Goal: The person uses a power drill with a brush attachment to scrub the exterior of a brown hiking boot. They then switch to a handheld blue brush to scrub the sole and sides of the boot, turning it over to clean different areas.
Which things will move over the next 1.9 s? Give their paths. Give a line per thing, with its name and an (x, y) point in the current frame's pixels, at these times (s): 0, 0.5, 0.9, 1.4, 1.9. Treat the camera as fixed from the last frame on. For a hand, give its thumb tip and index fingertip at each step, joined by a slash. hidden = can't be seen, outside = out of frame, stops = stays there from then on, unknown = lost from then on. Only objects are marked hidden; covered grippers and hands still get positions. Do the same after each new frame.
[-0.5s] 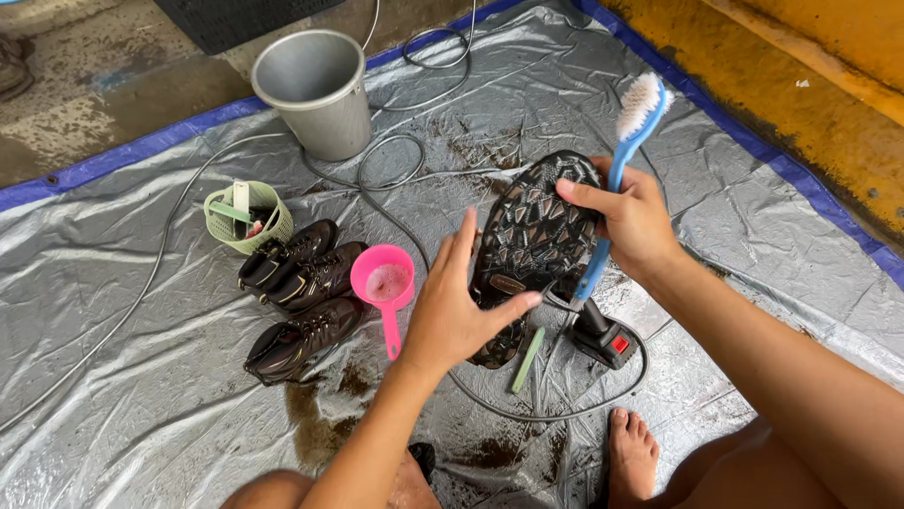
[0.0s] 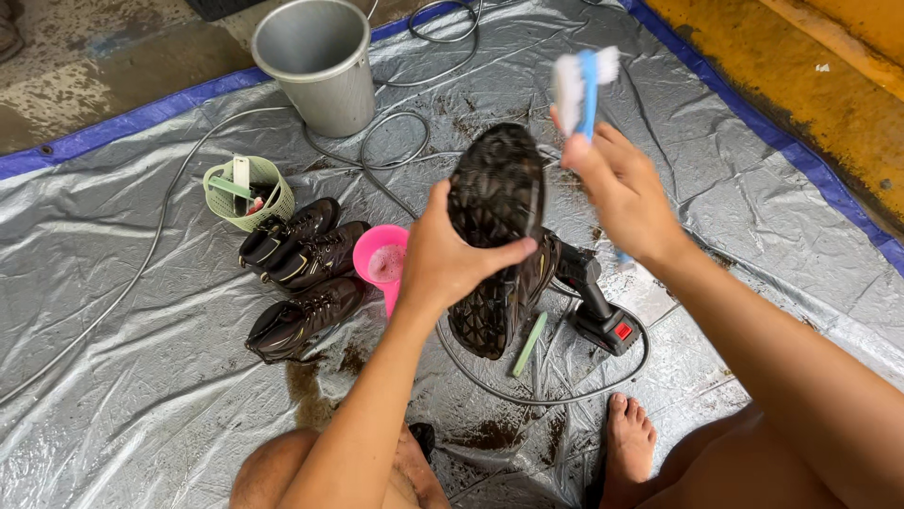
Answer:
brown hiking boot: (497, 238) (470, 241) (477, 250) (470, 251) (496, 272)
blue scrub brush: (596, 148) (562, 258) (570, 245) (567, 253) (571, 242)
left hand: (531, 250)/(468, 190) (504, 225)/(427, 189) (477, 228)/(436, 188) (476, 235)/(433, 188) (490, 229)/(453, 194)
right hand: (563, 130)/(554, 164) (532, 286)/(504, 296) (548, 260)/(519, 269) (542, 269)/(508, 277) (550, 254)/(519, 253)

